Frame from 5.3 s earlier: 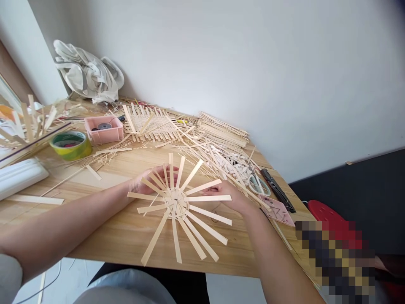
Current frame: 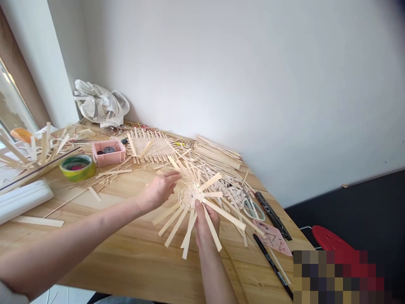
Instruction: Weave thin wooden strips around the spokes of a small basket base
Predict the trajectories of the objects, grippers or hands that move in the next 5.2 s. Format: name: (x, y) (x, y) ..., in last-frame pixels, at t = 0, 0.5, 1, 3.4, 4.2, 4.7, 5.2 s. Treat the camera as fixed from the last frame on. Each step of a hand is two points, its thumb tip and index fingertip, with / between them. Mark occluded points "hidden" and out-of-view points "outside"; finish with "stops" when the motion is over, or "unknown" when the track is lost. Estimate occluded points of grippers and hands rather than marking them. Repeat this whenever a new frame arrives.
left hand: (173, 183)/(183, 180) (182, 179)/(188, 181) (184, 179)/(190, 184) (185, 177)/(189, 178) (182, 180)/(183, 185) (181, 184)/(181, 183) (179, 185)/(182, 185)

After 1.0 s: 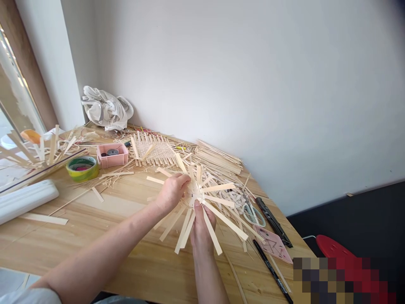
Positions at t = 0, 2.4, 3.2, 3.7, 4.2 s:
left hand: (184, 182)/(190, 186) (185, 180)/(189, 181) (183, 183)/(184, 187) stops

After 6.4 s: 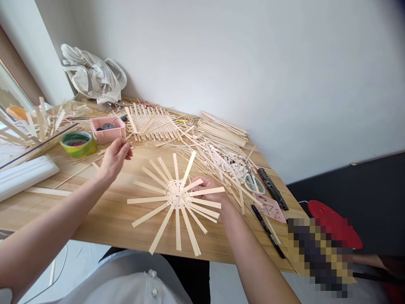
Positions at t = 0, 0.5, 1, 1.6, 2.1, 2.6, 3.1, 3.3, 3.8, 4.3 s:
small woven basket base with radiating wooden spokes: (177, 194) (177, 195) (177, 196) (174, 190) (173, 187) stops
left hand: (132, 148)/(135, 149) (153, 187)/(162, 184) (166, 169)/(170, 176) (153, 167)/(169, 179) (159, 175)/(175, 174) (177, 176)/(178, 179) (178, 173)/(182, 174) (175, 172)/(179, 172) stops
right hand: (191, 190)/(192, 186) (189, 189)/(192, 187) (189, 189)/(188, 186) (188, 189)/(187, 184) (187, 184)/(184, 182) (185, 186)/(184, 187) (187, 180)/(188, 184) (188, 180)/(189, 181) (180, 182)/(183, 183) (182, 181)/(182, 184)

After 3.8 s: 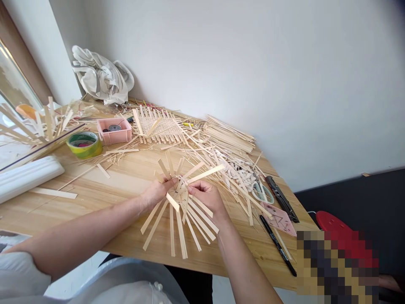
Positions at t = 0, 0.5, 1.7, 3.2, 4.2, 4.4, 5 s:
left hand: (183, 178)/(185, 178) (182, 179)/(184, 178) (183, 182)/(183, 183) (180, 177)/(181, 179) (181, 183)/(182, 186) (181, 181)/(182, 184) (184, 183)/(185, 181)
right hand: (187, 188)/(189, 189) (188, 187)/(188, 190) (190, 186)/(195, 187) (193, 192)/(190, 189) (189, 199)/(189, 197) (190, 197)/(190, 194) (187, 195)/(188, 196)

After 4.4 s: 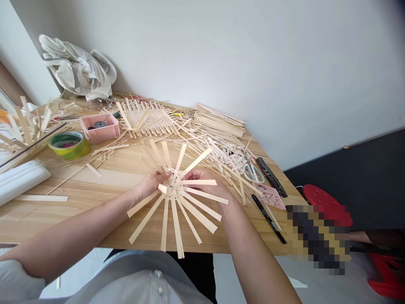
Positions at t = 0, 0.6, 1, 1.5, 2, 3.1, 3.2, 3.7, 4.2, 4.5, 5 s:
small woven basket base with radiating wooden spokes: (173, 186) (173, 187) (173, 186) (173, 188) (172, 188) (168, 183) (168, 182) (167, 175) (172, 178) stops
left hand: (173, 172)/(175, 175) (176, 173)/(178, 171) (175, 171)/(176, 172) (175, 173)/(177, 171) (173, 174)/(175, 176) (170, 168)/(171, 167) (170, 168)/(171, 167) (166, 159)/(167, 156) (175, 163)/(172, 165) (177, 165)/(175, 166) (178, 165)/(176, 163)
right hand: (184, 186)/(183, 183) (181, 185)/(182, 185) (182, 182)/(180, 183) (182, 183)/(183, 187) (181, 187)/(181, 188) (181, 189)/(176, 186) (182, 190)/(177, 185) (178, 196)/(176, 178) (201, 171)/(197, 163) (191, 172)/(183, 167) (185, 169)/(184, 173)

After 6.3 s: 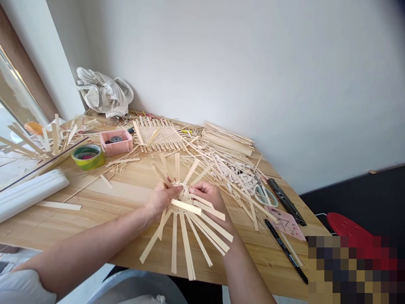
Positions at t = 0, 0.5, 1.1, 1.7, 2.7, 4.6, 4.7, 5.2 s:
small woven basket base with radiating wooden spokes: (181, 198) (181, 198) (182, 200) (181, 200) (188, 207) (178, 206) (179, 204) (177, 199)
left hand: (185, 186)/(177, 183) (185, 185)/(176, 182) (186, 187)/(178, 183) (185, 186)/(177, 183) (179, 190)/(185, 184) (176, 193)/(182, 187) (178, 188)/(180, 188) (182, 188)/(181, 187)
right hand: (188, 189)/(191, 192) (189, 188)/(192, 191) (190, 190)/(192, 191) (189, 191)/(190, 195) (195, 196)/(197, 198) unknown

